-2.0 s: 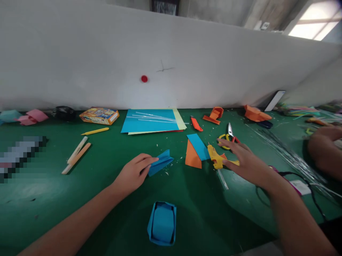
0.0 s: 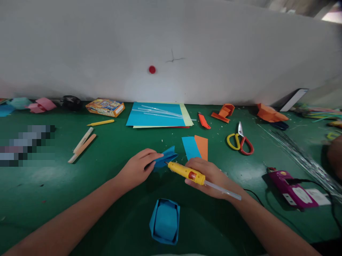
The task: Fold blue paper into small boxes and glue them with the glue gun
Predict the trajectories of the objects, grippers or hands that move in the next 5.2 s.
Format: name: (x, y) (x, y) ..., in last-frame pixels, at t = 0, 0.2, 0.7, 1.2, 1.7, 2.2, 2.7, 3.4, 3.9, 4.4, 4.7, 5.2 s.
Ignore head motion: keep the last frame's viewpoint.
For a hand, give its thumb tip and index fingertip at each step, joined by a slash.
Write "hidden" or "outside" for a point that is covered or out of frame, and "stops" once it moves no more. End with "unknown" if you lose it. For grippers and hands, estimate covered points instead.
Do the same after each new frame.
left hand: (154, 161)/(164, 155) (154, 161)/(164, 156) (155, 162)/(165, 157) (154, 162)/(165, 157) (154, 162)/(165, 158) (156, 166)/(165, 163) (155, 163)/(165, 160) (155, 163)/(165, 160) (156, 164)/(165, 157) stops

